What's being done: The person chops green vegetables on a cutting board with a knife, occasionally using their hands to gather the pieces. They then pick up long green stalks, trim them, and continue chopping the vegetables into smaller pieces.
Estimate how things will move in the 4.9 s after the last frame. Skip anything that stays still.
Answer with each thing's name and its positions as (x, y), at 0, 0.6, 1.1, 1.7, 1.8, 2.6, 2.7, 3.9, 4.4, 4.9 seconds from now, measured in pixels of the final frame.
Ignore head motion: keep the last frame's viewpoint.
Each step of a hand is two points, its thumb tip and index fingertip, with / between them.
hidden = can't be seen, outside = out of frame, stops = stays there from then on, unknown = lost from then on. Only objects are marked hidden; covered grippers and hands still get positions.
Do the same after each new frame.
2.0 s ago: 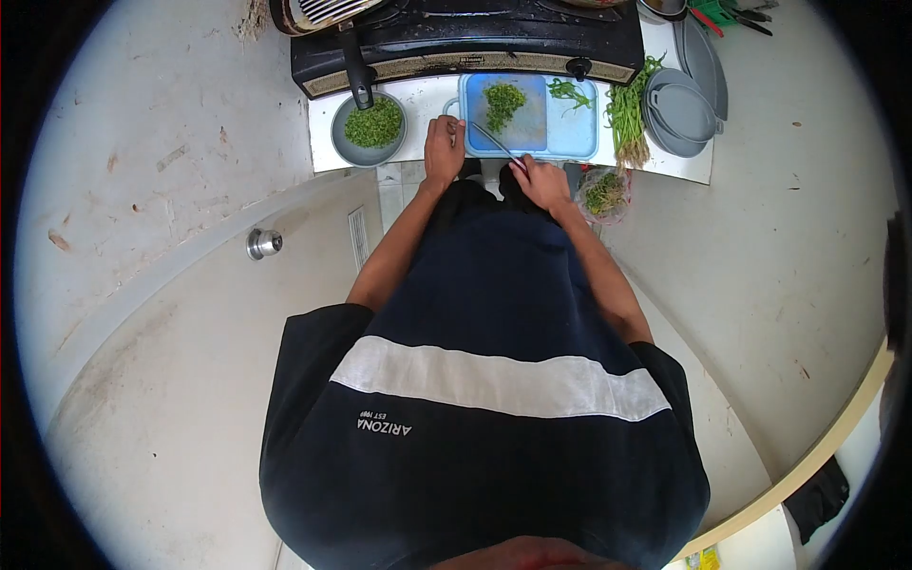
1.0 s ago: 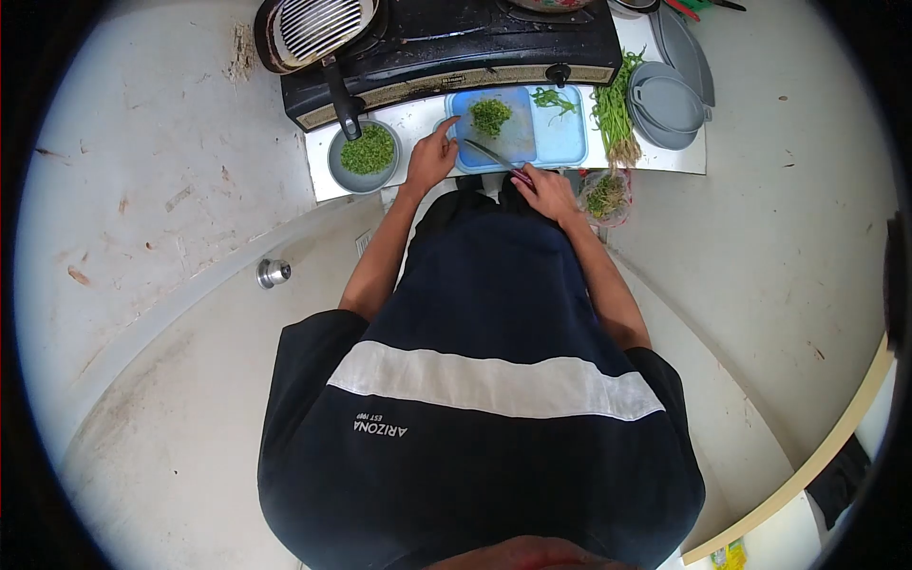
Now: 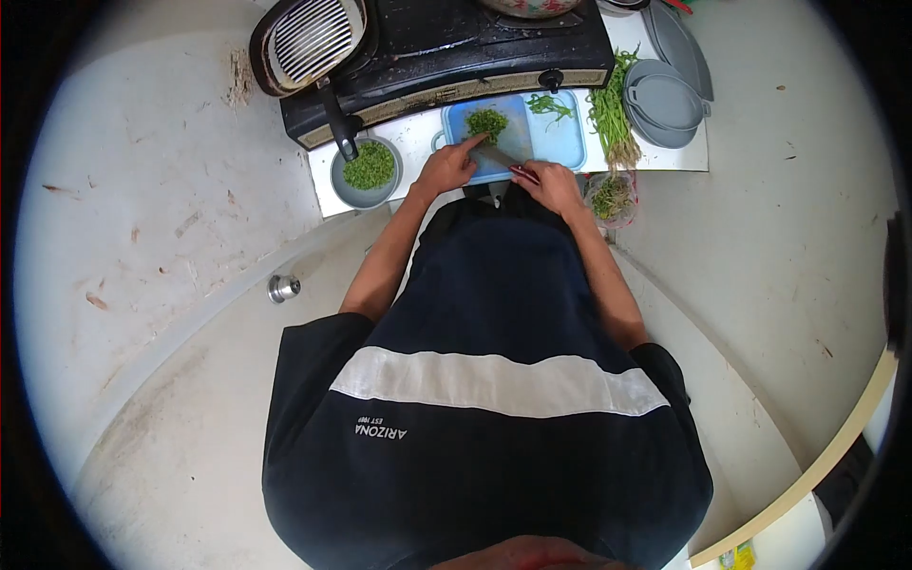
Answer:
red-handled knife: (509, 162) (580, 165) (598, 171) (601, 171) (604, 173) (601, 181) (601, 181) (605, 186) stops
small bunch of green stems: (544, 105) (544, 105) (544, 105) (547, 113) (548, 114) (552, 124) (551, 126) hidden hidden (558, 111)
loose green stem pieces: (554, 108) (554, 108) (557, 113) (562, 128) (563, 129) (563, 130) (563, 132) (565, 136) (569, 135) (574, 133)
left hand: (473, 164)/(486, 133) (536, 137)/(546, 123) (555, 141)/(561, 121) (559, 121)/(567, 104) (560, 119)/(569, 103) (554, 124)/(554, 121) (554, 127)/(554, 123) (566, 134)/(569, 125) (569, 131)/(569, 125) (575, 114)/(573, 106)
right hand: (517, 180)/(524, 173) (582, 185)/(588, 188) (598, 188)/(600, 193) (603, 186)/(607, 191) (605, 188)/(607, 192) (601, 195)/(605, 199) stops

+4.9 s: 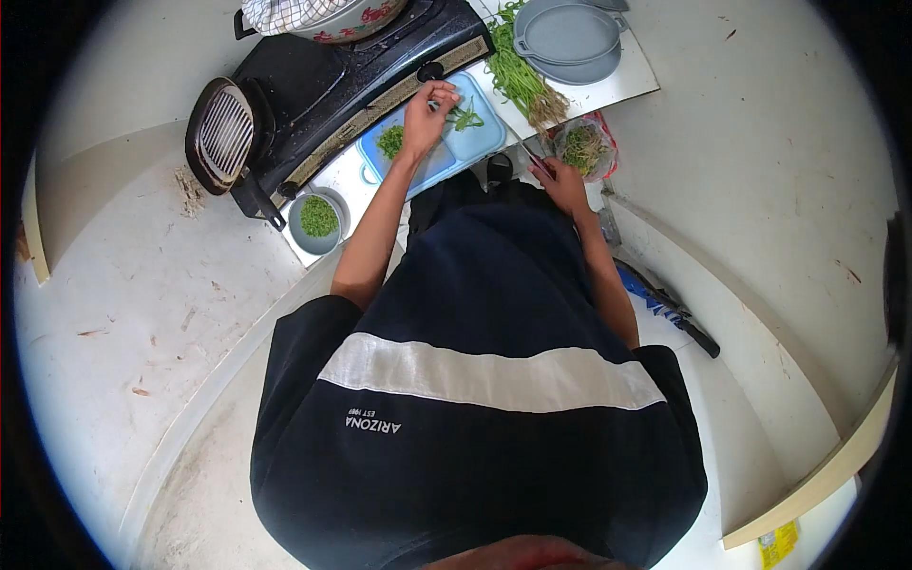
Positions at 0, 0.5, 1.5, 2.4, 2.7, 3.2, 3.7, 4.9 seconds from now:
red-handled knife: (530, 154) (534, 157) (523, 132) (489, 84) (480, 83) (459, 94) (462, 89) (405, 99)
small bunch of green stems: (439, 104) (439, 107) (440, 113) (446, 122) (435, 121) (451, 131) (452, 131) (408, 154)
left hand: (456, 99)/(453, 92) (464, 122)/(469, 119) (446, 111)/(449, 108) (453, 120)/(456, 117) (444, 117)/(447, 114) (451, 126)/(454, 122) (454, 128)/(454, 123) (418, 151)/(421, 139)
right hand: (531, 166)/(541, 169) (532, 169)/(544, 173) (521, 147)/(528, 151) (471, 119)/(482, 110) (471, 115)/(485, 105) (463, 127)/(471, 114) (458, 127)/(468, 113) (409, 140)/(420, 129)

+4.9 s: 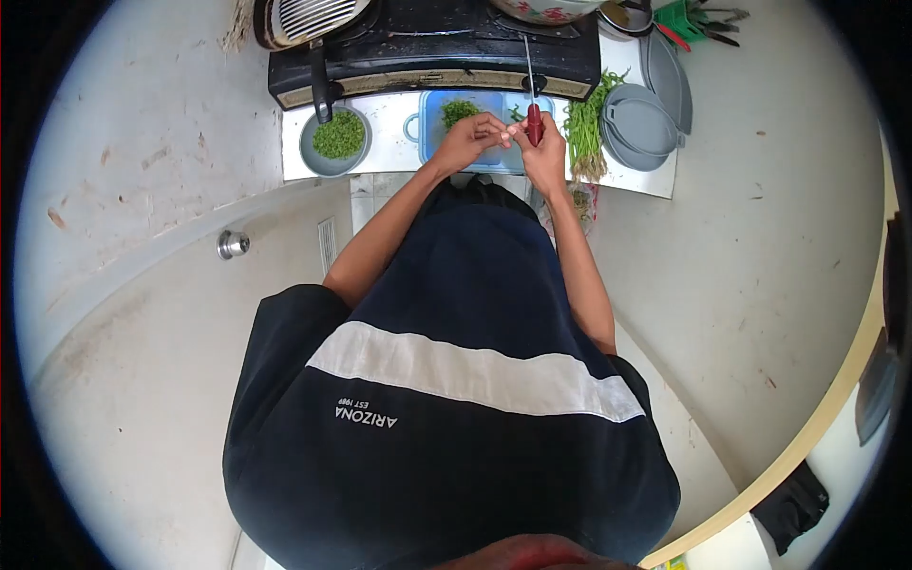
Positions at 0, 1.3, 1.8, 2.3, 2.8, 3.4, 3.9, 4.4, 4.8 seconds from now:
red-handled knife: (533, 94) (468, 162) (461, 164) (455, 157) (458, 160) (451, 154) stops
small bunch of green stems: (502, 135) (424, 151) (432, 143) stops
left hand: (507, 139)/(511, 130) (433, 145)/(434, 143) (434, 148)/(434, 144) (430, 153)/(435, 144) stops
right hand: (511, 126)/(523, 123) (473, 179)/(485, 182) (466, 180)/(480, 183) (459, 174)/(475, 175) (464, 179)/(477, 179) (456, 174)/(471, 173) stops

